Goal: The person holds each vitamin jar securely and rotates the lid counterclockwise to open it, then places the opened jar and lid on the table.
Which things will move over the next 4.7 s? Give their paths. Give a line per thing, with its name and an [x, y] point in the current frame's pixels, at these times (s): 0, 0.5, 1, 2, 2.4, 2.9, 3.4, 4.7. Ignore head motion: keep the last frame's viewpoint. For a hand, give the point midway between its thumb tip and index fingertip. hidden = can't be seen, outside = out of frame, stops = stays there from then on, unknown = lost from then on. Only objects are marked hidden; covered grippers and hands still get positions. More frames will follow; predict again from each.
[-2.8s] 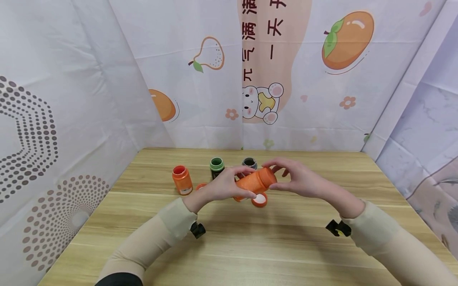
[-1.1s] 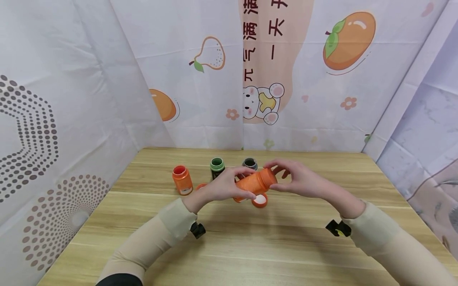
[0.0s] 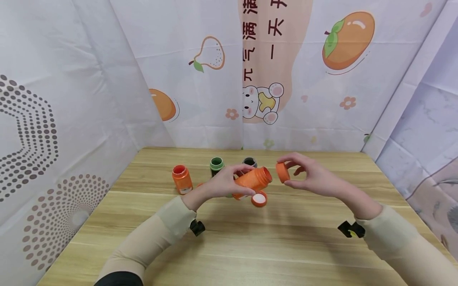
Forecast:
orange vitamin jar: [253, 181] [256, 179] [262, 177] [275, 170] [281, 170] [281, 172] [285, 175] [284, 182]
orange jar lid: [283, 172] [294, 171] [304, 172] [310, 174] [310, 174] [307, 176] [307, 179] [304, 190]
left hand: [255, 183] [259, 181] [265, 179] [278, 170] [283, 170] [283, 170] [285, 174] [285, 180]
right hand: [280, 175] [291, 173] [300, 173] [309, 175] [309, 175] [307, 178] [306, 181] [304, 191]

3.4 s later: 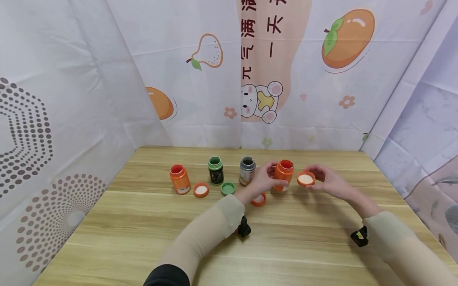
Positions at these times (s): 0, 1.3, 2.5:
orange jar lid: [306, 179] [303, 189] [303, 190]
right hand: [305, 180] [303, 190] [304, 192]

